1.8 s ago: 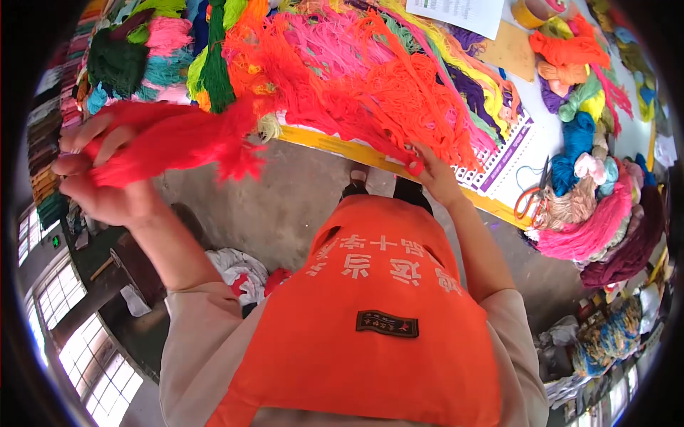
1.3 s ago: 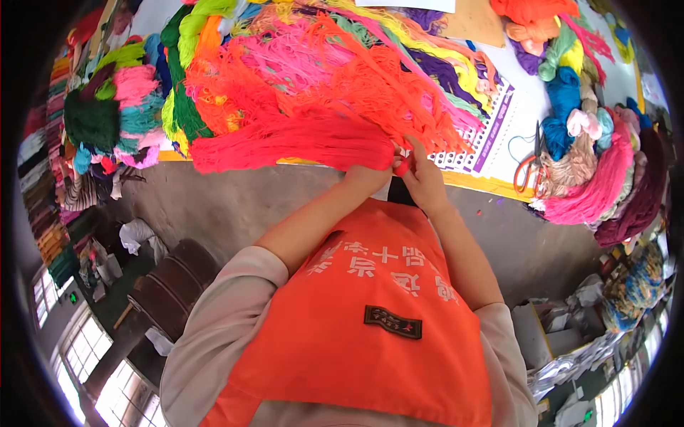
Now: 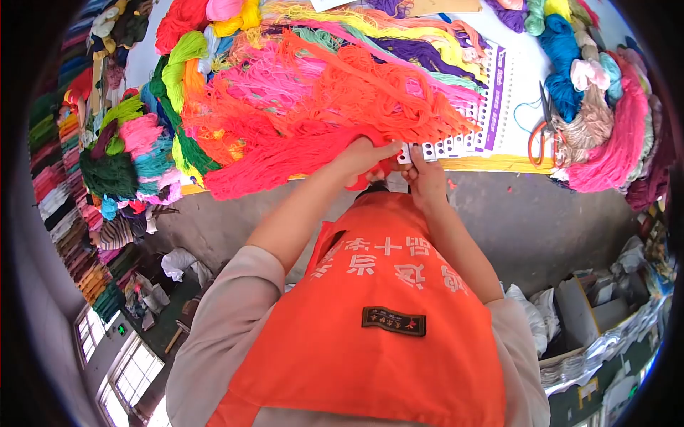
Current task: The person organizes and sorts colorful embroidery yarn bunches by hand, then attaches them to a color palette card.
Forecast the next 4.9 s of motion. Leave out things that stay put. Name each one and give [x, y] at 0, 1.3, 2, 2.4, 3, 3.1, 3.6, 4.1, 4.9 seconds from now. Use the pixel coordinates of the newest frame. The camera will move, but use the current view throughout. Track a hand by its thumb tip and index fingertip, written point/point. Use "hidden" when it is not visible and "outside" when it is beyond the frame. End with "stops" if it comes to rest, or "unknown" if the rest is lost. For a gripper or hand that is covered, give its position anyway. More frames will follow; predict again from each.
white perforated palette card: [422, 152] [415, 153] [411, 149] [408, 148] [411, 149] [413, 150] [422, 151] [414, 150] [411, 150]
left hand: [400, 152]/[392, 162] [392, 153]/[389, 144] [396, 154]/[391, 143] [396, 149]/[388, 137] [394, 152]/[389, 159] [393, 151]/[387, 156] [387, 151]/[383, 155] [363, 150]/[351, 142] [325, 111]/[323, 118]
right hand: [415, 149]/[413, 154] [405, 152]/[402, 144] [405, 138]/[402, 127] [406, 142]/[401, 132] [407, 144]/[405, 134] [406, 145]/[404, 134] [413, 157]/[405, 171] [411, 153]/[408, 159] [412, 149]/[407, 156]

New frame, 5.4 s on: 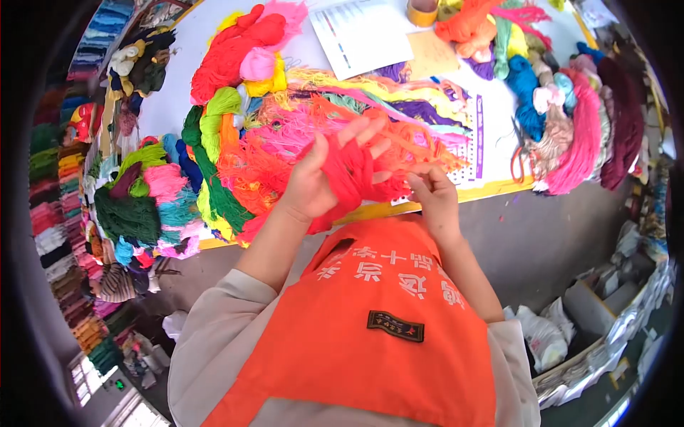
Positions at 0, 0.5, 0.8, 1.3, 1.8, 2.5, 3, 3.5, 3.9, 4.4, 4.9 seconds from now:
large coral-red yarn bundle: [340, 179] [352, 183] [376, 174] [373, 182] [368, 191] [298, 197] [344, 198] [347, 197] [347, 197] [347, 198] [334, 198]
white perforated palette card: [411, 194] [411, 194] [411, 194] [411, 194] [411, 194] [411, 194] [432, 185] [428, 189] [426, 188] [427, 188] [418, 193]
thin coral-red yarn strand bunch: hidden hidden hidden hidden [446, 166] [519, 157] [499, 179] [467, 192] [465, 194] [463, 194] [470, 191]
left hand: [315, 127]/[368, 118] [305, 139]/[377, 128] [334, 132]/[400, 124] [393, 149]/[422, 136] [430, 182]/[431, 180] [216, 185]/[223, 171] [421, 186]/[418, 191] [418, 187]/[418, 192] [421, 186]/[421, 191] [418, 186]/[418, 190] [394, 189]/[395, 193]
right hand: [409, 176]/[411, 174] [396, 169]/[397, 174] [434, 161]/[430, 172] [452, 162]/[452, 169] [456, 169]/[450, 170] [532, 171]/[527, 168] [431, 172]/[429, 170] [429, 184]/[425, 179] [428, 184]/[418, 175] stops

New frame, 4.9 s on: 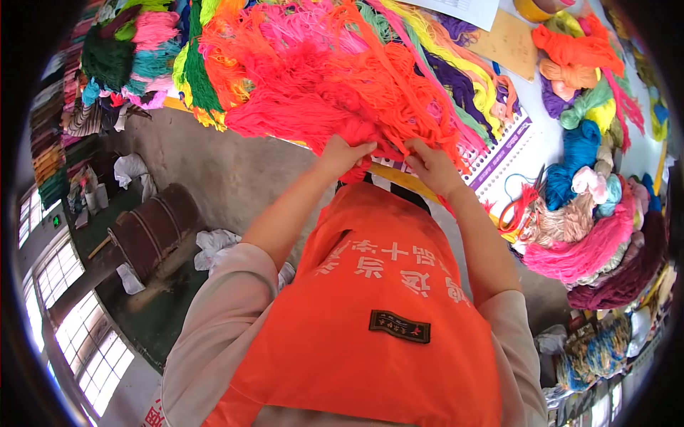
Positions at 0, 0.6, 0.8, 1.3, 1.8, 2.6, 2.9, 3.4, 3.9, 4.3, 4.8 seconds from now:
large coral-red yarn bundle: [299, 115] [318, 122] [304, 114] [306, 114] [312, 119] [324, 118] [327, 118] [330, 119] [327, 119] stops
white perforated palette card: [395, 163] [412, 170] [398, 163] [399, 167] [429, 175] [434, 170] [437, 171] [428, 169] [417, 165] stops
thin coral-red yarn strand bunch: [449, 203] [413, 165] [389, 149] [398, 155] [391, 152] hidden hidden hidden hidden hidden hidden
left hand: [371, 143]/[370, 148] [407, 168]/[409, 169] [346, 143]/[358, 148] [387, 146]/[391, 140] [397, 160]/[400, 158] [400, 169]/[386, 169] [404, 168]/[400, 168] [401, 164]/[403, 157] [403, 160]/[403, 149] [400, 160]/[400, 149] [398, 155]/[406, 146]
right hand: [408, 160]/[407, 148] [406, 163]/[404, 143] [417, 160]/[404, 142] [412, 165]/[405, 142] [420, 178]/[409, 185] [426, 168]/[419, 184] [428, 168]/[422, 180] [421, 170]/[425, 162] [411, 162]/[416, 152] stops

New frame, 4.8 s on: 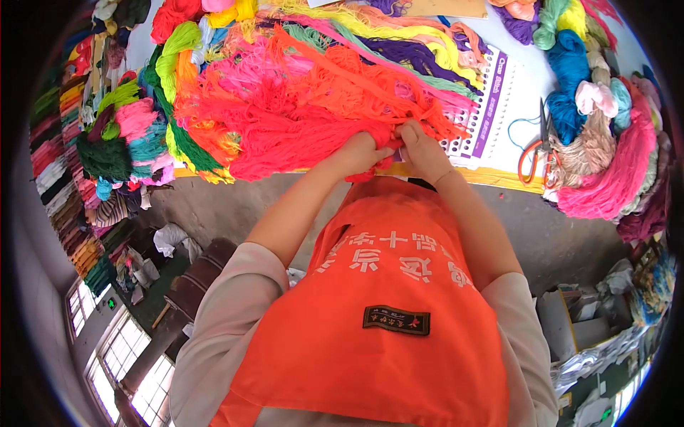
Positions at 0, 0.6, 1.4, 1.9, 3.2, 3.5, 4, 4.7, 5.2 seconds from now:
large coral-red yarn bundle: [305, 142] [301, 142] [236, 166] [241, 149] [319, 137] [318, 138] [314, 138] [306, 132] [303, 135]
white perforated palette card: [406, 154] [419, 153] [381, 178] [381, 178] [415, 153] [412, 153] [412, 152] [401, 154] [401, 158]
thin coral-red yarn strand bunch: hidden hidden hidden [447, 197] [514, 167] [515, 164] [514, 167] [512, 172] [500, 176]
left hand: [388, 148]/[392, 136] [376, 162]/[368, 155] [228, 124]/[316, 100] [157, 118]/[165, 115] [407, 154]/[398, 157] [404, 151]/[404, 159] [407, 149]/[407, 153] [373, 153]/[365, 149] [373, 143]/[370, 150]
right hand: [402, 148]/[400, 134] [414, 153]/[413, 162] [338, 175]/[341, 159] [546, 230]/[542, 230] [419, 147]/[419, 143] [416, 149]/[416, 145] [416, 146]/[418, 141] [409, 148]/[415, 140] [408, 149]/[414, 141]

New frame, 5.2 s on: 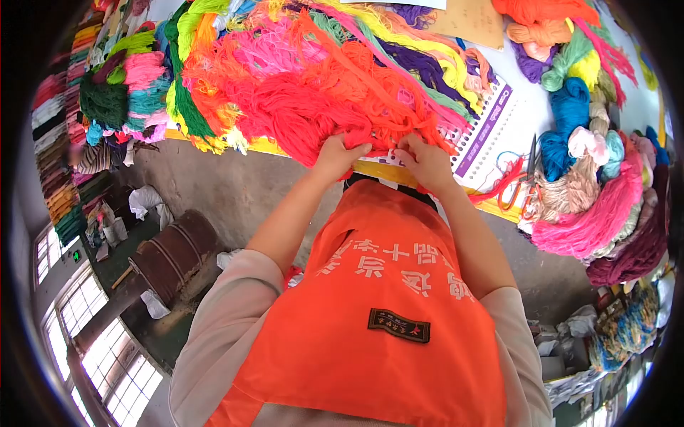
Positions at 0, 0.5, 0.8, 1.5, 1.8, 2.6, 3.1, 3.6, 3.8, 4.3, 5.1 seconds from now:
large coral-red yarn bundle: [301, 120] [321, 130] [304, 119] [317, 126] [314, 121] [319, 122] [325, 123] [323, 121] [323, 122] [318, 121] [293, 116]
white perforated palette card: [391, 158] [406, 163] [385, 158] [404, 166] [420, 165] [422, 162] [404, 162] [402, 158] [401, 158] [417, 161] [405, 151]
thin coral-red yarn strand bunch: [481, 196] [478, 198] [396, 159] [392, 157] [386, 151] hidden hidden hidden hidden hidden hidden
left hand: [366, 142]/[361, 148] [395, 170]/[398, 166] [327, 148]/[342, 149] [386, 163]/[386, 155] [389, 162]/[392, 157] [403, 162]/[397, 160] [396, 159]/[398, 148] [396, 158]/[393, 147] [401, 157]/[399, 145] [377, 170]/[365, 159] [317, 83]/[380, 98]
right hand: [398, 154]/[405, 148] [396, 158]/[396, 139] [401, 156]/[396, 141] [391, 158]/[401, 139] [416, 163]/[406, 173] [422, 167]/[416, 176] [408, 160]/[410, 151] [406, 153]/[409, 144] [408, 152]/[412, 142] [419, 161]/[415, 169] [406, 159]/[405, 159]

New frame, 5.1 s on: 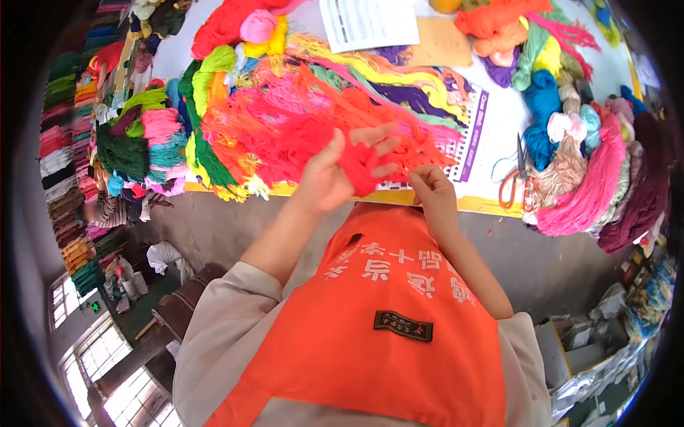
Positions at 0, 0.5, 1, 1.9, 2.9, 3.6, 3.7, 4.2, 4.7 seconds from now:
large coral-red yarn bundle: [321, 152] [284, 163] [293, 175] [309, 150] [331, 158] [331, 155] [328, 155] [323, 155] [338, 159]
white perforated palette card: [411, 180] [411, 180] [411, 180] [411, 180] [428, 188] [428, 190] [421, 191] [416, 192] [425, 190]
thin coral-red yarn strand bunch: hidden hidden hidden [551, 246] [461, 197] [460, 198] [454, 197] [444, 197] [439, 192]
left hand: [335, 125]/[382, 130] [276, 142]/[340, 147] [267, 130]/[310, 153] [372, 159]/[381, 159] [414, 178]/[414, 182] [416, 177]/[415, 180] [398, 177]/[398, 181] [398, 176]/[394, 177] [416, 183]/[421, 176]
right hand: [410, 177]/[409, 177] [346, 163]/[351, 164] [348, 172]/[347, 173] [501, 204]/[503, 204] [421, 176]/[412, 163] [422, 175]/[418, 166] [421, 174]/[419, 164] [421, 177]/[418, 166] [423, 180]/[415, 162]

